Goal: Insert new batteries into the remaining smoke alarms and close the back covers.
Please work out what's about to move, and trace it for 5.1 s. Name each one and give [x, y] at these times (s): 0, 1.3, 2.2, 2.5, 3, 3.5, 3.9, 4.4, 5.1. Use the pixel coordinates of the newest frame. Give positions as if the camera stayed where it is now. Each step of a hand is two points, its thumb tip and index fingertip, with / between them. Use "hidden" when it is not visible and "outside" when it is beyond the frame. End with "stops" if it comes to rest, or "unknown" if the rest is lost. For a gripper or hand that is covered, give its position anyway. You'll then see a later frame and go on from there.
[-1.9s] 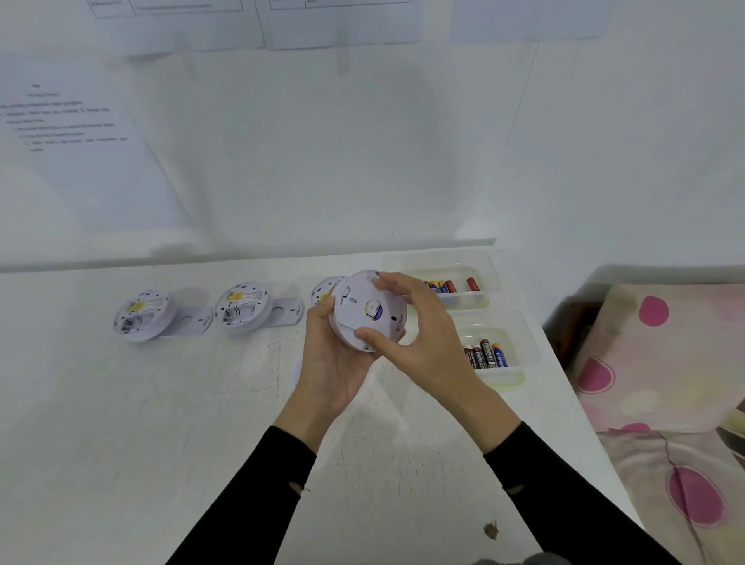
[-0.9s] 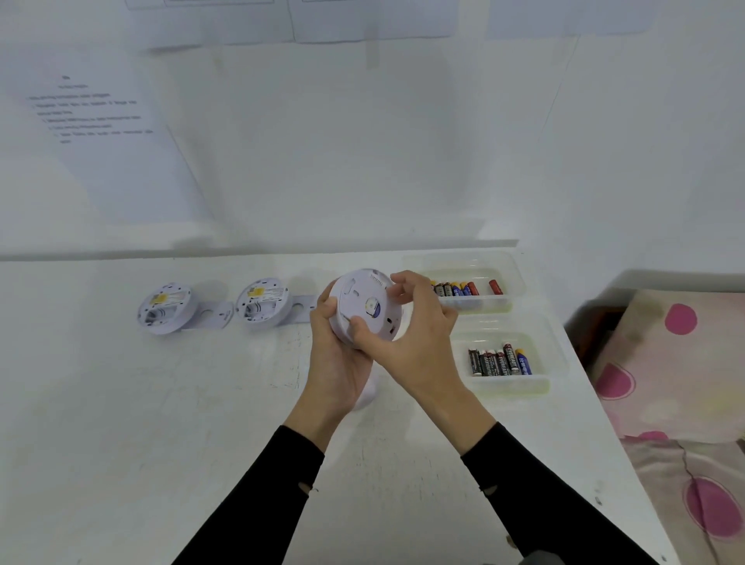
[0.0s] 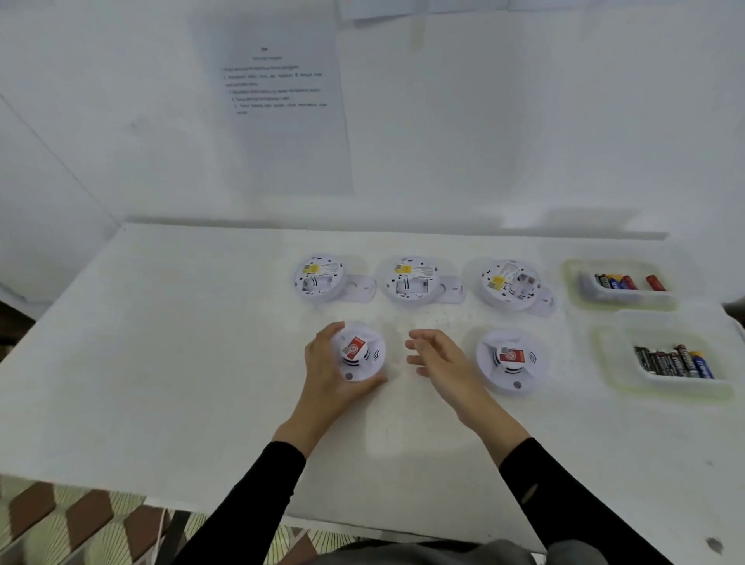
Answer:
round white smoke alarm: [319, 278] [359, 261] [582, 304] [597, 296] [594, 291] [603, 291] stops
white plastic back cover: [357, 288] [421, 298] [583, 425] stops
black AA battery: hidden hidden hidden [646, 351] [674, 306] [625, 312] [618, 314] [610, 309] [607, 309]
left hand: [390, 378]/[354, 330] [379, 298]/[349, 244] [546, 283]/[578, 287] [563, 278]/[595, 280] [574, 272]/[582, 260] [582, 270]/[590, 267] [590, 266]/[591, 263] [585, 265]/[597, 261] [584, 265]/[591, 260]
right hand: [417, 341]/[407, 336] [420, 316]/[422, 291] [664, 359]/[648, 352] [634, 351]/[638, 342] [695, 295]/[696, 290] [649, 307]/[649, 303] [647, 313]/[640, 311] [674, 320]/[660, 318] [697, 289]/[697, 279]

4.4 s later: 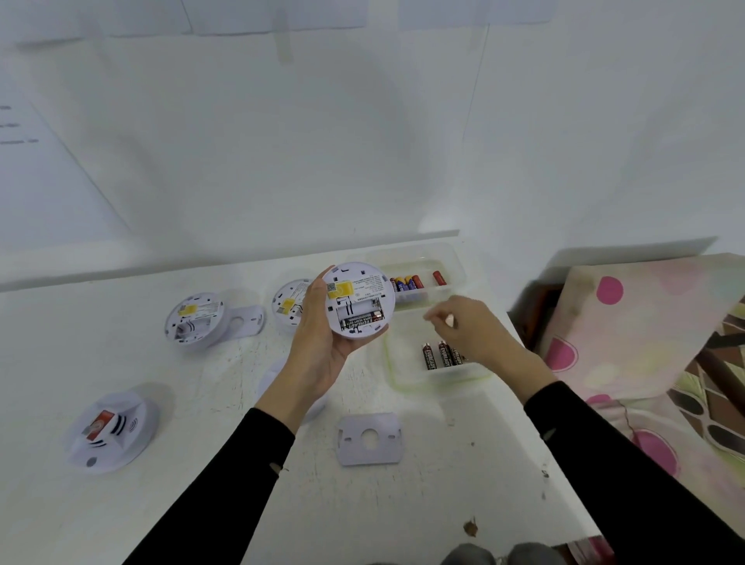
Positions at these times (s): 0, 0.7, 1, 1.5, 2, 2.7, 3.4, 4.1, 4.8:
round white smoke alarm: [357, 299] [357, 300] [363, 303] [363, 306] [364, 308] [329, 306] [320, 322] [335, 312] [334, 310]
white plastic back cover: [370, 438] [370, 438] [370, 438] [370, 438] [370, 438] [370, 438] [369, 346] [339, 310] [338, 309]
black AA battery: [363, 319] [363, 320] [363, 325] [366, 325] [368, 325] [336, 321] [324, 344] hidden hidden
black AA battery: hidden [401, 299] [371, 310] [364, 312] [369, 315] [336, 311] [322, 333] hidden hidden
left hand: [325, 282]/[350, 273] [327, 282]/[347, 273] [334, 282]/[357, 277] [343, 281]/[369, 285] [351, 302]/[350, 277] [314, 304]/[312, 279] [309, 313]/[303, 290] [313, 299]/[311, 276] [301, 292]/[314, 280]
right hand: [433, 316]/[424, 316] [412, 290]/[414, 280] [374, 308]/[373, 294] [386, 306]/[382, 277] [396, 304]/[392, 277] [379, 392]/[374, 385] [356, 371]/[374, 325] [325, 335]/[346, 285] [320, 332]/[353, 282]

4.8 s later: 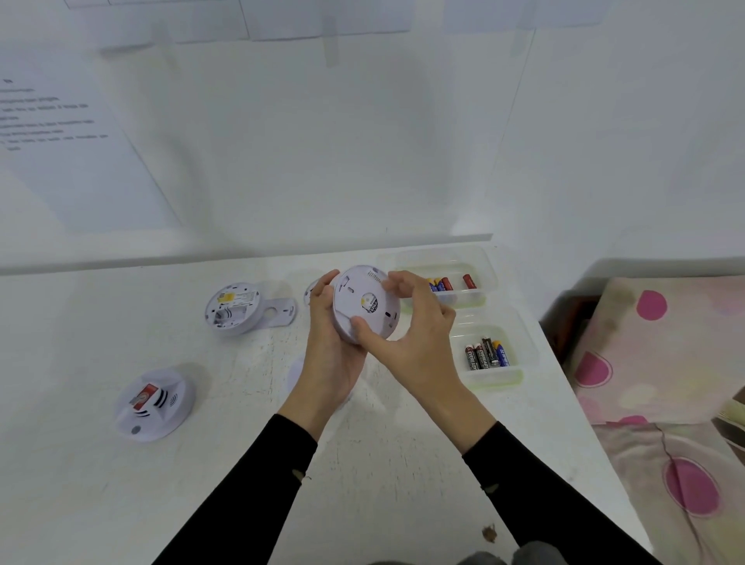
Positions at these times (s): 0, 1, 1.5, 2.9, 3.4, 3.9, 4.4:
round white smoke alarm: [364, 304] [298, 300] [138, 308] [148, 322] stops
round white smoke alarm: [235, 309] [235, 309] [235, 309] [268, 307] [367, 310] [386, 310] [379, 300]
white plastic back cover: [368, 303] [314, 300] hidden hidden hidden hidden hidden
black AA battery: hidden hidden hidden hidden [472, 347] [450, 302] [379, 314]
left hand: [334, 285]/[347, 273] [310, 309]/[291, 253] [173, 333]/[117, 284] [240, 273]/[282, 269] [343, 277]/[378, 273] [364, 279]/[396, 272] [353, 274]/[382, 261]
right hand: [351, 323]/[384, 277] [316, 289]/[325, 281] [221, 322]/[211, 325] [234, 346]/[278, 273] [463, 360]/[468, 341] [464, 290]/[471, 288] [390, 314]/[388, 301]

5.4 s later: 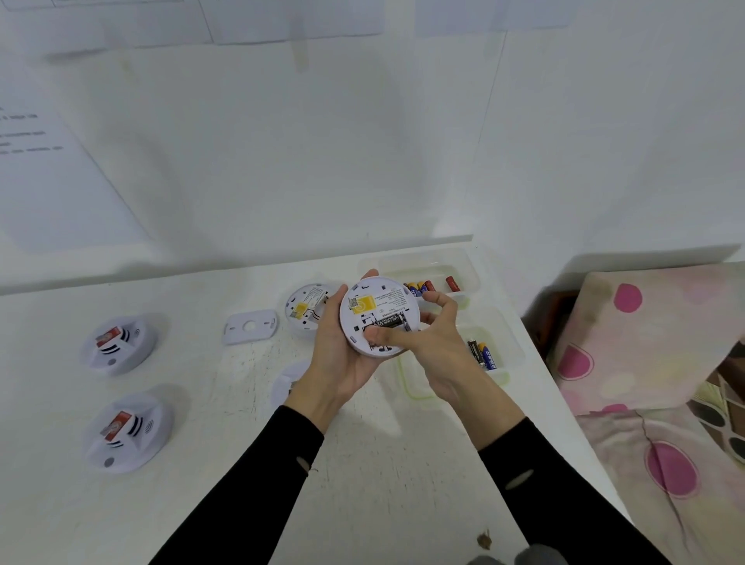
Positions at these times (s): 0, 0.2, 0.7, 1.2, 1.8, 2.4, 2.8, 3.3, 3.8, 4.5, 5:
round white smoke alarm: [380, 316] [377, 314] [364, 314] [367, 312] [346, 311] [191, 324] [118, 336] [123, 336] [133, 327] [117, 325] [120, 322]
white plastic back cover: [250, 326] [250, 326] [250, 326] [250, 326] [250, 326] [250, 326] [230, 331] [131, 302] [65, 336] [72, 328] [85, 326]
black AA battery: [388, 322] [380, 323] [369, 322] [371, 319] [350, 320] [191, 333] [111, 347] [117, 346] hidden hidden hidden
black AA battery: hidden hidden [465, 343] [388, 322] [350, 333] [195, 344] [116, 358] [123, 357] hidden hidden hidden
left hand: [350, 288]/[381, 274] [349, 284]/[382, 272] [336, 287]/[368, 274] [338, 285]/[367, 270] [316, 283]/[348, 271] [147, 297]/[186, 280] [61, 308]/[110, 292] [65, 311]/[107, 292] [64, 311]/[103, 282] [65, 305]/[101, 277] [70, 305]/[104, 278]
right hand: [366, 331]/[418, 289] [387, 306]/[413, 282] [458, 357]/[460, 348] [394, 311]/[404, 309] [372, 328]/[371, 325] [268, 319]/[252, 313] [242, 349]/[241, 323] [129, 321]/[150, 288] [72, 366]/[81, 316] [60, 349]/[102, 301] [76, 338]/[115, 302]

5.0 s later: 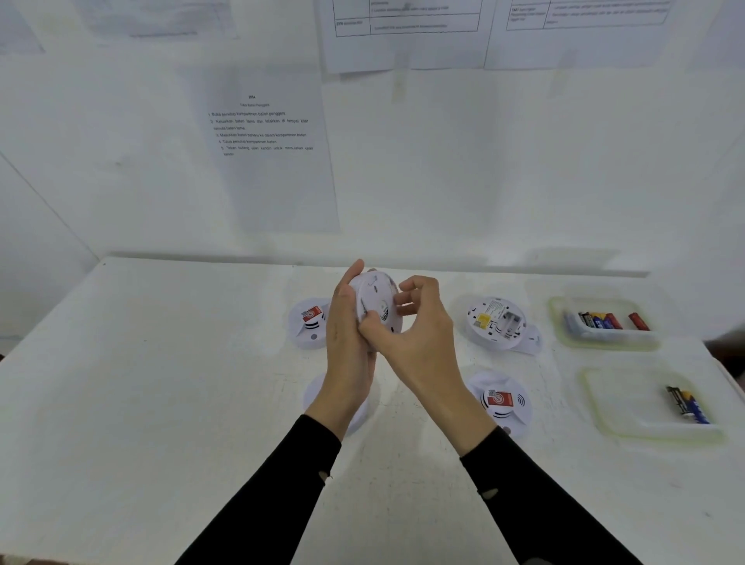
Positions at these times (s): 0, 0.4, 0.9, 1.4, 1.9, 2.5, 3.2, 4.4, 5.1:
round white smoke alarm: [375, 308] [401, 306] [407, 318] [407, 321] [400, 323] stops
round white smoke alarm: [496, 323] [496, 323] [496, 323] [494, 319] [555, 326] [604, 342] [607, 336] stops
black AA battery: [679, 401] [679, 401] [679, 401] [679, 401] [679, 401] [668, 380] [652, 349] [607, 357] [610, 352]
blue and yellow AA battery: [695, 408] [695, 408] [695, 408] [695, 408] [695, 408] hidden hidden hidden [681, 329]
left hand: [354, 286]/[367, 266] [424, 341]/[374, 274] [422, 350]/[394, 286] [426, 341]/[407, 287] [510, 292]/[540, 289] [574, 307]/[607, 307] [580, 302]/[609, 299] stops
right hand: [365, 316]/[396, 291] [445, 292]/[412, 298] [519, 316]/[513, 304] [478, 340]/[508, 293] [536, 356]/[584, 300] [691, 390]/[679, 385] [676, 334]/[673, 334] [709, 387]/[697, 386] [697, 331]/[710, 314]

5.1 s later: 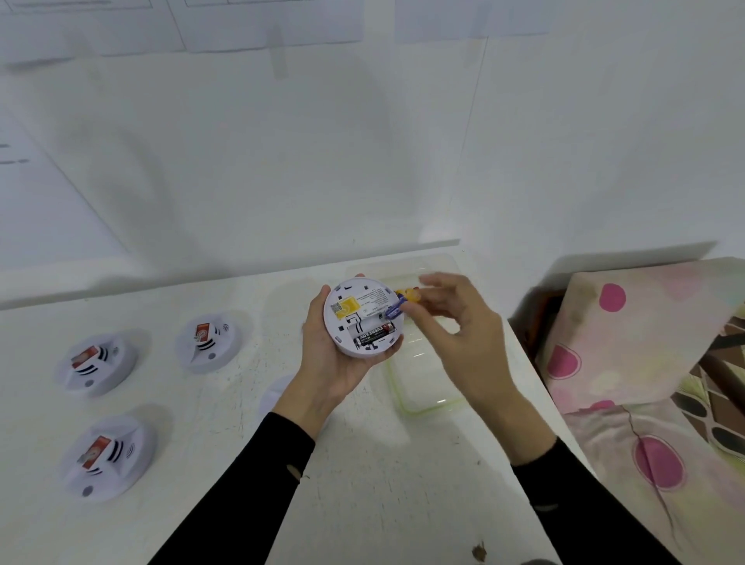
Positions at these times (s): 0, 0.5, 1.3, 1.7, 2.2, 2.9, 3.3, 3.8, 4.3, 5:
round white smoke alarm: [363, 317] [369, 319] [361, 324] [278, 330] [189, 351] [193, 330] [165, 335] [165, 334] [164, 331] [170, 329]
white plastic back cover: [308, 343] [308, 343] [308, 343] [308, 343] [274, 347] outside outside outside outside outside
black AA battery: [374, 334] hidden hidden [293, 350] [206, 373] hidden hidden hidden hidden hidden
blue and yellow AA battery: [399, 305] [381, 324] [372, 331] [288, 338] [196, 361] hidden hidden hidden hidden hidden
left hand: [336, 286]/[370, 281] [339, 290]/[382, 288] [329, 296]/[368, 286] [241, 302]/[285, 292] [145, 321]/[205, 306] [146, 311]/[182, 287] [127, 313]/[157, 281] [120, 320]/[157, 276] [118, 313]/[153, 285] [122, 303]/[160, 276]
right hand: [409, 305]/[417, 286] [367, 336]/[364, 327] [349, 348]/[383, 298] [341, 291]/[336, 289] [314, 354]/[316, 326] [148, 359]/[175, 299] [146, 364]/[169, 296] [133, 370]/[174, 303] [136, 364]/[177, 301] [151, 353]/[223, 316]

